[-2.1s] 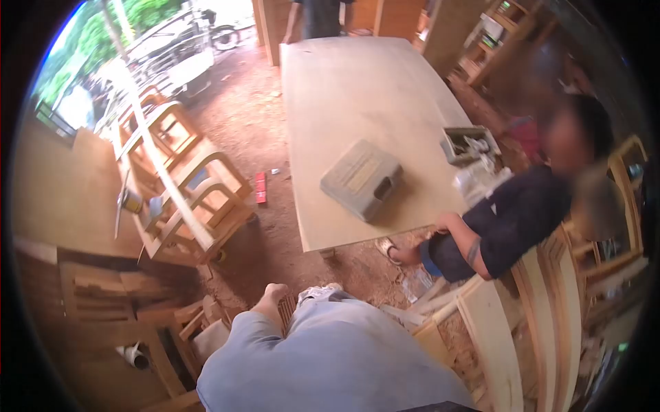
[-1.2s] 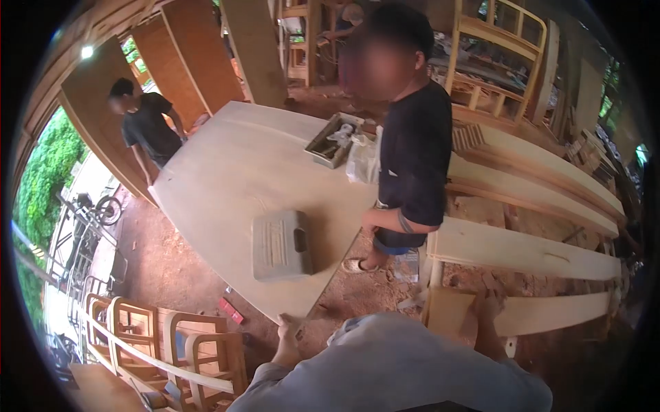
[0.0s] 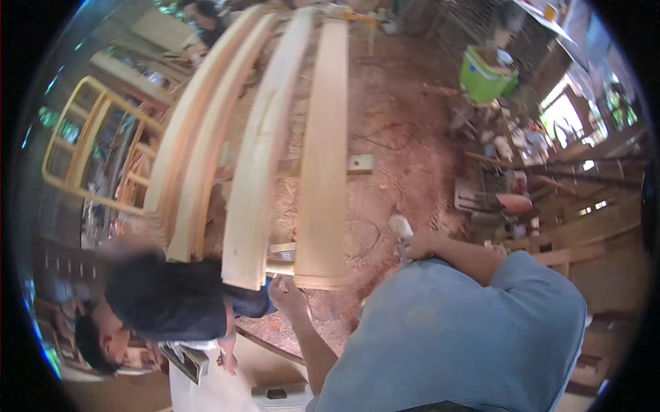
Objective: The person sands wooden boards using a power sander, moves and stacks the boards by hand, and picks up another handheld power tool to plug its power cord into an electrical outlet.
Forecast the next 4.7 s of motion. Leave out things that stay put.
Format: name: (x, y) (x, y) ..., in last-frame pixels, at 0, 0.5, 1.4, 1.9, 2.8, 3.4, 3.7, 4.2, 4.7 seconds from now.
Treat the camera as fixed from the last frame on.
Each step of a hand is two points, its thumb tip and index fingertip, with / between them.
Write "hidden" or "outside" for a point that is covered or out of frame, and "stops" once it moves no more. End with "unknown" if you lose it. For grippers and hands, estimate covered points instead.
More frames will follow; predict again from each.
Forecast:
left hand: (289, 275)/(279, 273) (317, 184)/(292, 197) (302, 115)/(296, 124) (335, 45)/(330, 50) outside (341, 19)/(339, 22) (339, 15)/(341, 18) (317, 18)/(318, 20) (306, 25)/(310, 26)
right hand: (402, 253)/(407, 247) (429, 196)/(429, 195) (443, 89)/(442, 91) (445, 70)/(445, 72) (419, 22)/(420, 23) (357, 0)/(359, 1) outside/(334, 1) (303, 12)/(305, 12) (263, 33)/(266, 33)

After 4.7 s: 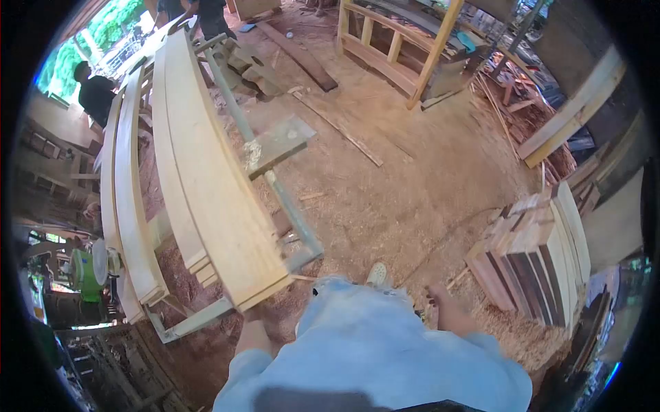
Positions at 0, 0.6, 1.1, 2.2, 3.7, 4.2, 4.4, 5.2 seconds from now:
blue electric blower: hidden hidden hidden outside outside outside outside (319, 2)
left hand: (242, 287)/(232, 286) (336, 230)/(337, 237) (314, 130)/(312, 139) (274, 59)/(271, 63) (293, 34)/(292, 35) (258, 56)/(256, 58) (263, 69)/(265, 72) outside
right hand: (424, 280)/(423, 286) (446, 181)/(444, 186) (440, 116)/(439, 122) (344, 6)/(343, 8) outside outside outside (323, 15)/(320, 19)

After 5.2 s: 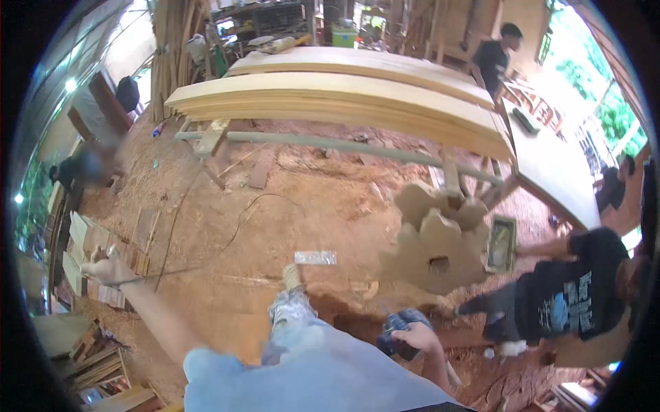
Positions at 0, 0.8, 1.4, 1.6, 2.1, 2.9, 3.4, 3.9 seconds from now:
blue electric blower: (404, 333) (148, 203) (127, 154) (127, 134) (138, 95) (193, 53) (227, 33) (276, 25)
power cord with white plug: (109, 253) hidden hidden (83, 226) (109, 136) (162, 74) (224, 37) (268, 6)
left hand: (80, 268)/(94, 245) (72, 326)/(72, 332) (67, 240)/(68, 244) (84, 224)/(85, 227) (110, 136)/(109, 137) (163, 75)/(162, 77) (222, 37)/(222, 38) (267, 6)/(270, 7)
right hand: (394, 333)/(401, 330) (178, 230)/(183, 228) (133, 177)/(142, 178) (135, 152)/(142, 156) (148, 112)/(152, 114) (204, 66)/(207, 67) (234, 46)/(235, 47) (282, 38)/(282, 38)

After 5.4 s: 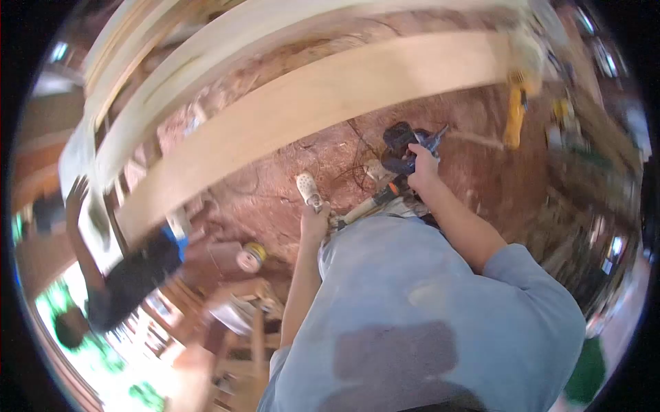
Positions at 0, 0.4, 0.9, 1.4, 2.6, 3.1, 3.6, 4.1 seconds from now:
blue electric blower: (408, 150) (408, 195) (402, 217) (398, 204) (377, 164) (381, 163) (379, 159) (380, 167)
power cord with white plug: (317, 209) (284, 185) (308, 197) (298, 174) (306, 84) (293, 95) (296, 115) (308, 99)
left hand: (329, 200)/(326, 205) (290, 173)/(290, 178) (318, 194)/(312, 199) (295, 183)/(287, 179) (302, 83)/(303, 81) (291, 95)/(291, 92) (293, 112)/(293, 109) (306, 101)/(303, 98)
right hand: (413, 140)/(413, 144) (414, 187)/(411, 189) (408, 215)/(405, 216) (401, 207)/(399, 206) (372, 164)/(372, 167) (379, 161)/(377, 166) (378, 158)/(375, 163) (377, 163)/(376, 168)

